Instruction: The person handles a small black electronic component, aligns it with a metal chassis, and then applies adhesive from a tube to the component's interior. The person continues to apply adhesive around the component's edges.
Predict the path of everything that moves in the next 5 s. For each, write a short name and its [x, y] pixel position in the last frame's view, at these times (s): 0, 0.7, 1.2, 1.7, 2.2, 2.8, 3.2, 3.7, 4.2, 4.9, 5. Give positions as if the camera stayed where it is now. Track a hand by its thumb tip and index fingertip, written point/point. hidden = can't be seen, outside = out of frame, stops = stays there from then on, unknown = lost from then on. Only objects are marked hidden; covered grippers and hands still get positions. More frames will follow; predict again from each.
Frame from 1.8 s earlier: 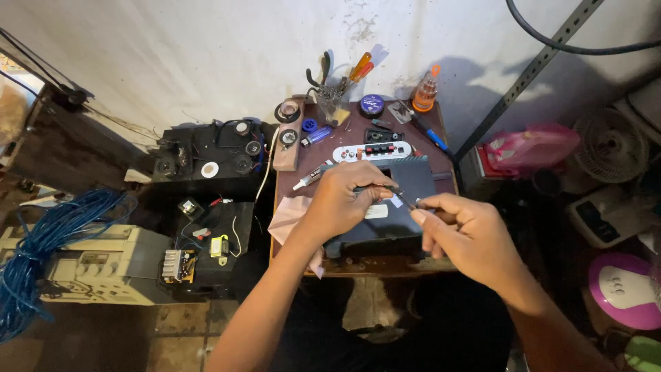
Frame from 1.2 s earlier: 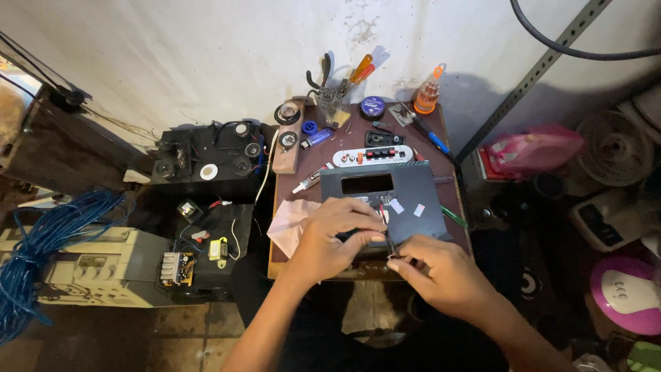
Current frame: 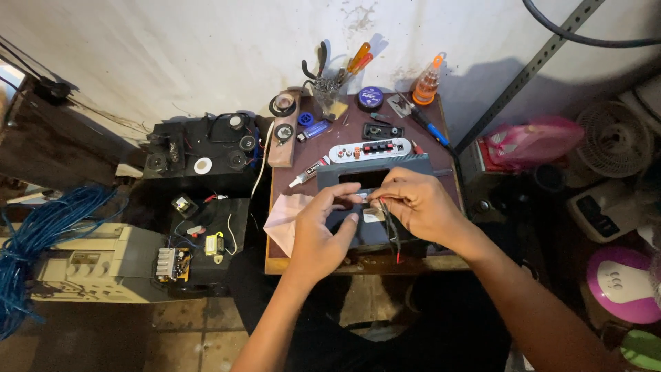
dark speaker chassis with silver amplifier and wires: [376, 191] [376, 191] [376, 191] [376, 191] [376, 191] [375, 191] [288, 185] [313, 183] [384, 200] [379, 198] [377, 197]
small black plastic jack plate: [381, 131] [381, 131] [381, 131] [381, 131] [381, 131] [381, 131] [381, 131] [381, 131] [376, 124] [386, 105] [390, 102]
left hand: [352, 214]/[358, 185] [357, 210]/[367, 190] [343, 176]/[341, 173] [349, 173]/[353, 175] [339, 183]/[304, 150] [335, 213]/[315, 189] [261, 223]/[230, 201] [287, 211]/[249, 193] [346, 220]/[319, 199] [340, 214]/[313, 187] [337, 214]/[312, 187]
right hand: [381, 195]/[370, 196] [398, 230]/[375, 214] [402, 228]/[372, 214] [403, 227]/[374, 213] [400, 230]/[377, 206] [391, 221]/[382, 208] [319, 194]/[307, 188] [315, 94]/[308, 91] [372, 128]/[377, 119] [389, 112]/[382, 95] [402, 114]/[396, 93]

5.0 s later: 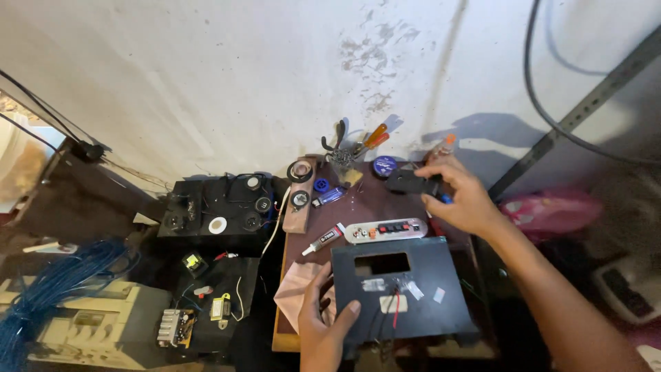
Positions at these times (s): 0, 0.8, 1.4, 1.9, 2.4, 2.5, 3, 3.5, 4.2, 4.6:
small black plastic jack plate: [412, 183] [398, 260] [391, 258] stops
left hand: [355, 301]/[329, 264] [377, 272]/[379, 240] [365, 271]/[367, 241] [361, 274]/[364, 247] [363, 276]/[365, 248] [361, 275]/[366, 245] [365, 270]/[367, 245] [366, 269]/[367, 244] [367, 272]/[365, 246] [362, 273]/[360, 242]
right hand: [424, 195]/[418, 175] [419, 273]/[404, 233] [411, 268]/[400, 235] [417, 267]/[404, 239] [418, 267]/[408, 237] [418, 266]/[408, 238] [414, 264]/[407, 236] [413, 257]/[406, 239] [415, 265]/[410, 245] [419, 266]/[410, 240]

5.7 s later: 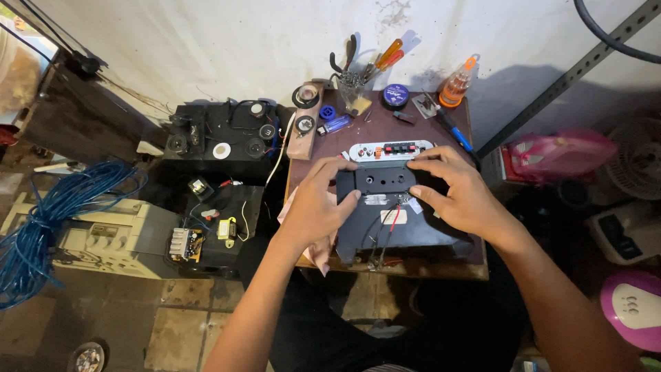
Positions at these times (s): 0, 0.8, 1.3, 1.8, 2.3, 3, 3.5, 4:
dark speaker chassis with silver amplifier and wires: [397, 199] [397, 199] [397, 199] [397, 198] [394, 205] [397, 203] [400, 185] [402, 201]
small black plastic jack plate: [384, 180] [385, 180] [385, 179] [385, 180] [384, 187] [384, 182] [390, 169] [390, 193]
left hand: [354, 195]/[355, 168] [355, 195]/[355, 168] [361, 185]/[339, 154] [364, 180]/[338, 159] [362, 187]/[338, 163] [375, 182]/[344, 164] [378, 177]/[339, 140] [368, 201]/[339, 152]
right hand: [414, 186]/[408, 164] [414, 187]/[408, 165] [416, 190]/[410, 166] [421, 175]/[460, 142] [410, 188]/[443, 160] [395, 184]/[431, 166] [414, 176]/[450, 139] [415, 202]/[457, 153]

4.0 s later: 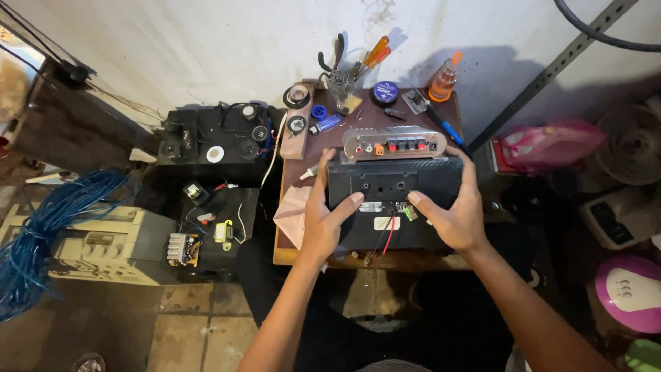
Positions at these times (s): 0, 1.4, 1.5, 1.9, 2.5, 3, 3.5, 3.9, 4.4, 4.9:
small black plastic jack plate: [382, 187] [385, 200] stops
left hand: [360, 195]/[330, 149] [345, 191]/[335, 162] [369, 204]/[335, 165] [382, 209]/[336, 163] stops
right hand: [407, 194]/[446, 144] [407, 209]/[451, 159] [409, 208]/[451, 160] [451, 195]/[479, 170] [419, 220]/[420, 222] [396, 229]/[396, 228] [396, 230]/[391, 228] [396, 227]/[393, 224] stops

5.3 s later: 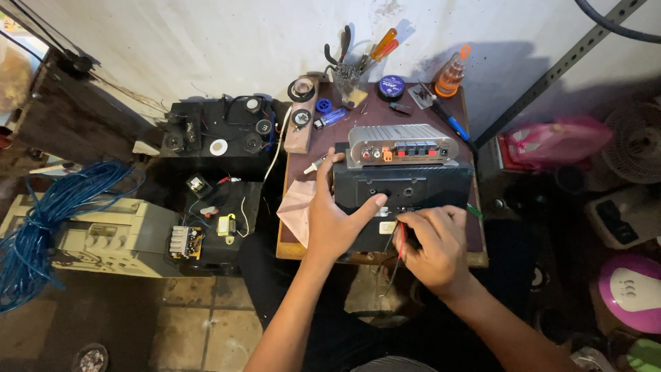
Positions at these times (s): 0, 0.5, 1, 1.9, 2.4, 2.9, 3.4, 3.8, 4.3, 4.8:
dark speaker chassis with silver amplifier and wires: [403, 191] [403, 190] [400, 189] [398, 182] [393, 187] [390, 186] stops
small black plastic jack plate: [391, 190] [392, 189] [392, 188] [390, 165] [381, 165] stops
left hand: [386, 197]/[340, 151] [386, 193]/[339, 149] [389, 192]/[341, 149] [372, 174]/[340, 134] [333, 160]/[337, 147] [338, 151]/[329, 149] [351, 168]/[340, 144] [357, 185]/[346, 152] [354, 184]/[345, 153] [350, 181]/[343, 155]
right hand: [404, 220]/[400, 220] [480, 191]/[503, 171] [448, 201]/[441, 162] [446, 175]/[442, 159] [454, 162]/[452, 173] [444, 160]/[429, 178] [461, 155]/[476, 131] [410, 183]/[409, 149] [405, 177]/[408, 149] [405, 175]/[409, 150]

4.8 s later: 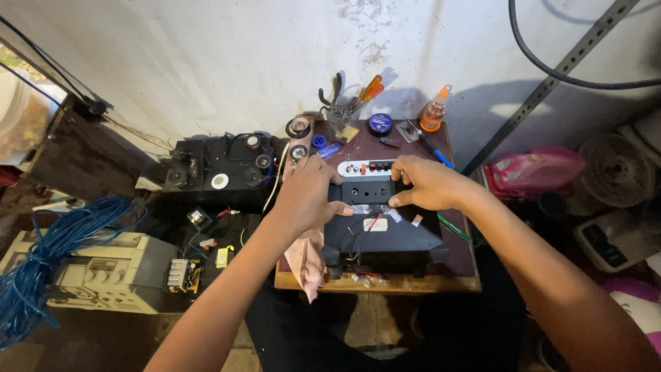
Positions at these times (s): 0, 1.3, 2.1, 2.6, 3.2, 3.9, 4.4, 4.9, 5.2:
small black plastic jack plate: [368, 192] [370, 190] [398, 151] [388, 158] [371, 179] [380, 201] [391, 210] [392, 185] [391, 184]
left hand: [344, 210]/[336, 187] [349, 204]/[338, 195] [337, 204]/[336, 187] [343, 205]/[346, 199] [364, 212]/[354, 190] [366, 234]/[359, 208] [360, 226]/[359, 227] [364, 215]/[365, 208] [367, 216]/[366, 211]
right hand: [394, 203]/[397, 180] [396, 181]/[400, 191] [421, 172]/[415, 175] [409, 182]/[413, 174] [412, 201]/[410, 189] [433, 213]/[423, 208] [438, 212]/[433, 209] [391, 221]/[382, 225] [393, 215]/[386, 229]

